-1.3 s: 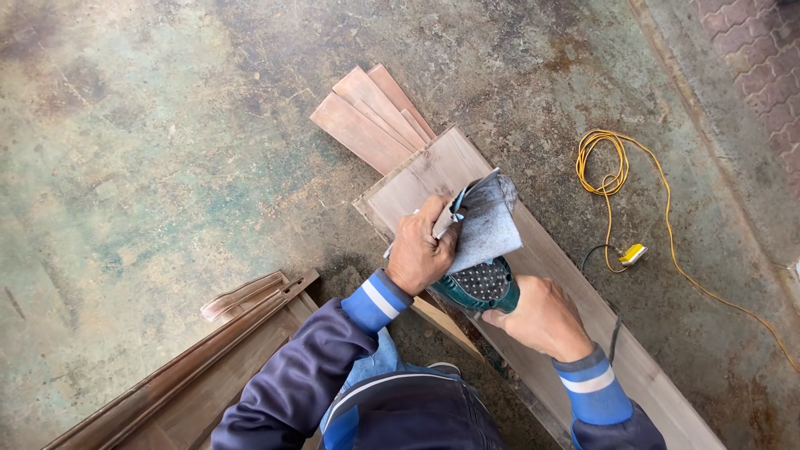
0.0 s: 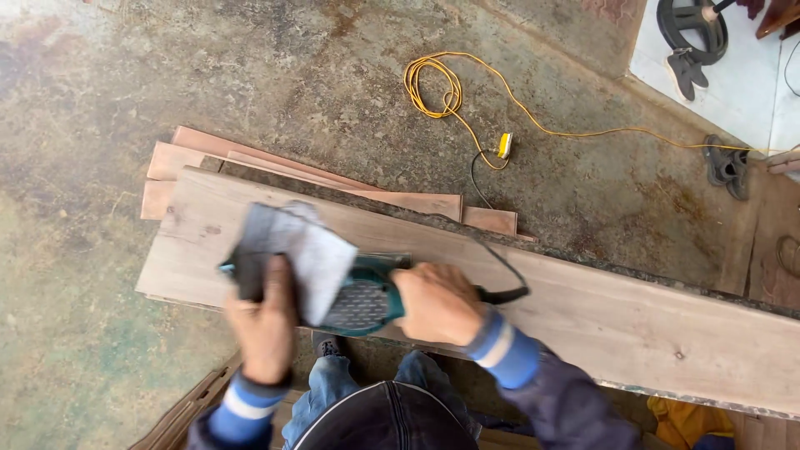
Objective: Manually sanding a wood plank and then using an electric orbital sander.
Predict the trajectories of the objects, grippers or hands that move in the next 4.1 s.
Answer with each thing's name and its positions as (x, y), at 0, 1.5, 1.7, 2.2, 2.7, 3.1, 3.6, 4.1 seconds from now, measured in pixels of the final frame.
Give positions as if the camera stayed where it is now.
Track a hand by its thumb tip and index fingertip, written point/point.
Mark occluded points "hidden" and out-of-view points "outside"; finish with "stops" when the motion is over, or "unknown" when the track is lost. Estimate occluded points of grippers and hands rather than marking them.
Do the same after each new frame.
teal orbital sander: (350, 300) (642, 331) (626, 321) (586, 301) (546, 289) (488, 274) (412, 259) (312, 245)
folded gray sandpaper with scraper: (295, 256) (683, 313) (664, 300) (609, 272) (560, 259) (490, 240) (403, 213) (284, 191)
left hand: (278, 263)/(289, 277) (658, 325)/(654, 301) (637, 312)/(634, 291) (581, 285)/(576, 269) (537, 269)/(529, 256) (469, 253)/(461, 238) (384, 224)/(374, 210) (263, 198)/(252, 194)
right hand: (407, 315)/(406, 304) (660, 350)/(661, 323) (646, 338)/(645, 314) (605, 318)/(602, 291) (572, 305)/(572, 280) (515, 295)/(516, 269) (443, 278)/(446, 251) (351, 268)/(355, 236)

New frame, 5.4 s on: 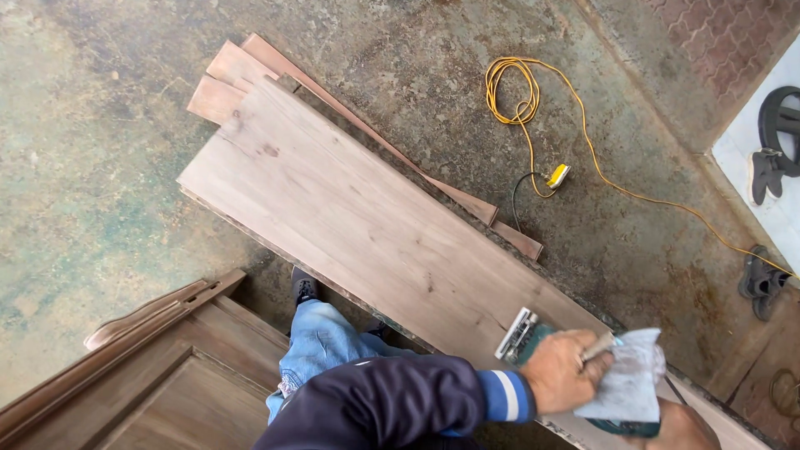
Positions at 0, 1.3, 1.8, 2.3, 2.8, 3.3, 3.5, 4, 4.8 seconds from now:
teal orbital sander: (590, 394) (545, 338) (489, 305) (417, 266) (337, 206) (263, 157) (237, 145) (454, 321) (591, 405)
folded gray sandpaper with scraper: (622, 373) (575, 316) (498, 271) (413, 216) (319, 143) (230, 80) (184, 57) (433, 261) (627, 395)
left hand: (604, 362)/(590, 370) (544, 316)/(546, 297) (469, 275)/(468, 257) (390, 223)/(385, 210) (295, 149)/(288, 138) (209, 76)/(205, 84) (160, 60)/(163, 58) (409, 254)/(415, 259) (597, 395)/(595, 375)
right hand: (625, 433)/(628, 411) (563, 364)/(570, 331) (508, 333)/(520, 305) (442, 296)/(456, 272) (367, 243)/(383, 213) (301, 205)/(320, 183) (283, 201)/(306, 178) (477, 357)/(494, 334) (616, 429)/(613, 398)

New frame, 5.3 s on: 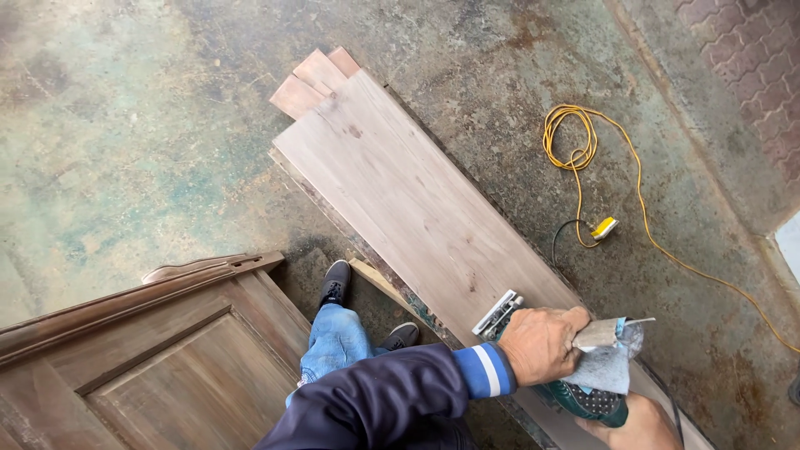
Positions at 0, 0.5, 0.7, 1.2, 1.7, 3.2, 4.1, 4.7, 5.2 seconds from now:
teal orbital sander: (572, 385) (512, 315) (480, 279) (414, 195) (355, 137) (581, 439) (474, 325) (376, 214) (337, 159)
folded gray sandpaper with scraper: (608, 354) (528, 265) (495, 223) (415, 131) (345, 67) (614, 402) (481, 270) (366, 152) (318, 87)
left hand: (577, 349)/(582, 330) (505, 266)/(503, 251) (470, 226)/(468, 213) (394, 133)/(389, 124) (331, 61)/(327, 65) (589, 394)/(584, 381) (453, 271)/(453, 257) (349, 144)/(342, 149) (296, 82)/(297, 80)
right hand: (582, 422)/(593, 398) (523, 351)/(545, 326) (493, 317)/(513, 297) (433, 240)/(450, 223) (377, 185)/(398, 172) outside/(607, 449) (488, 363)/(506, 345) (394, 260)/(416, 248) (358, 207)/(377, 193)

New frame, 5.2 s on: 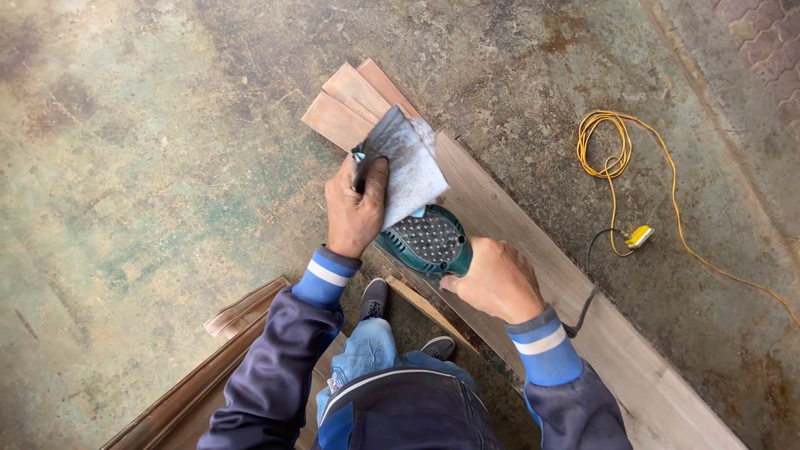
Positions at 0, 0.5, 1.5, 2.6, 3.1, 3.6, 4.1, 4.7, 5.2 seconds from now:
teal orbital sander: (422, 236) (572, 334) (630, 420) (529, 290) (447, 211) (403, 226) (581, 445) outside outside
folded gray sandpaper with scraper: (402, 165) (581, 281) (690, 403) (547, 238) (448, 144) (497, 252) (539, 344) outside outside
left hand: (381, 163)/(379, 158) (558, 272)/(551, 275) (658, 398)/(656, 383) (519, 235)/(520, 223) (431, 133)/(422, 141) unknown
right hand: (444, 283)/(458, 263) (579, 370)/(598, 349) (668, 444)/(661, 396) (540, 331)/(557, 319) (479, 260)/(491, 245) (415, 271)/(431, 247) outside outside outside

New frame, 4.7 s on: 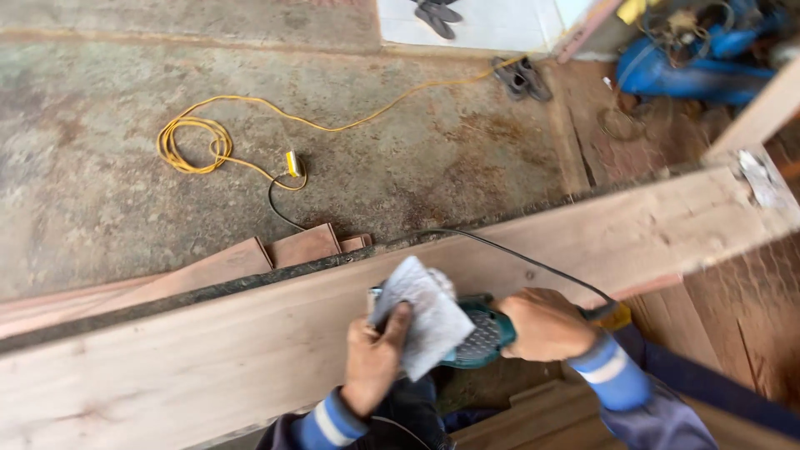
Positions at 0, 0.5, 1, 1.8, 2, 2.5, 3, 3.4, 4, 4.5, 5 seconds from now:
teal orbital sander: (465, 333) (591, 273) (591, 243) (567, 246) (558, 242) (539, 243) (456, 270) (418, 283) (333, 309) (285, 325) (227, 341)
folded gray sandpaper with scraper: (421, 315) (616, 249) (600, 213) (569, 208) (558, 205) (533, 213) (435, 238) (389, 252) (296, 275) (236, 289) (166, 302)
left hand: (403, 312)/(407, 335) (599, 252)/(597, 257) (592, 224)/(582, 220) (561, 223)/(547, 211) (548, 220)/(535, 211) (522, 229)/(509, 220) (422, 257)/(411, 249) (375, 271)/(364, 261) (278, 296)/(268, 289) (218, 306)/(208, 303) (138, 315)/(145, 324)
right hand: (508, 350)/(499, 329) (653, 263)/(643, 246) (623, 253)/(606, 235) (590, 252)/(573, 230) (582, 247)/(563, 224) (562, 246)/(539, 229) (484, 274)/(476, 253) (452, 290)/(447, 268) (376, 317)/(373, 290) (334, 333)/(332, 305) (285, 351)/(292, 315)

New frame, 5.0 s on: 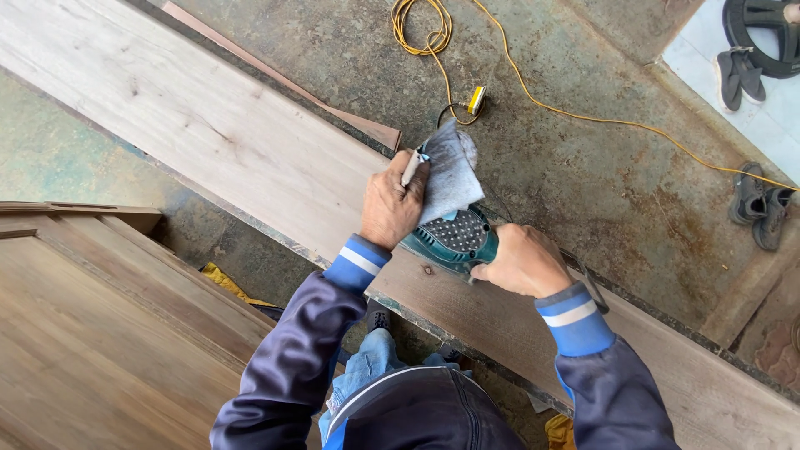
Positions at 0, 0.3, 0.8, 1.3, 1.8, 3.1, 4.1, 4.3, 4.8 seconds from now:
teal orbital sander: (450, 234) (424, 219) (633, 365) outside outside (713, 407) (582, 321) (557, 307) (501, 272)
folded gray sandpaper with scraper: (446, 172) (414, 153) (623, 313) outside outside (753, 393) (575, 278) (542, 259) (482, 218)
left hand: (425, 166)/(419, 175) (394, 147)/(392, 158) (602, 300)/(592, 306) outside outside (711, 392)/(709, 373) (545, 285)/(538, 270) (516, 266)/(509, 256) (459, 220)/(453, 216)
right hand: (475, 277)/(495, 256) (452, 261)/(464, 244) (648, 393)/(662, 388) outside outside (731, 429)/(732, 393) (601, 351)/(614, 330) (578, 339)/(592, 322) (522, 307)/(540, 293)

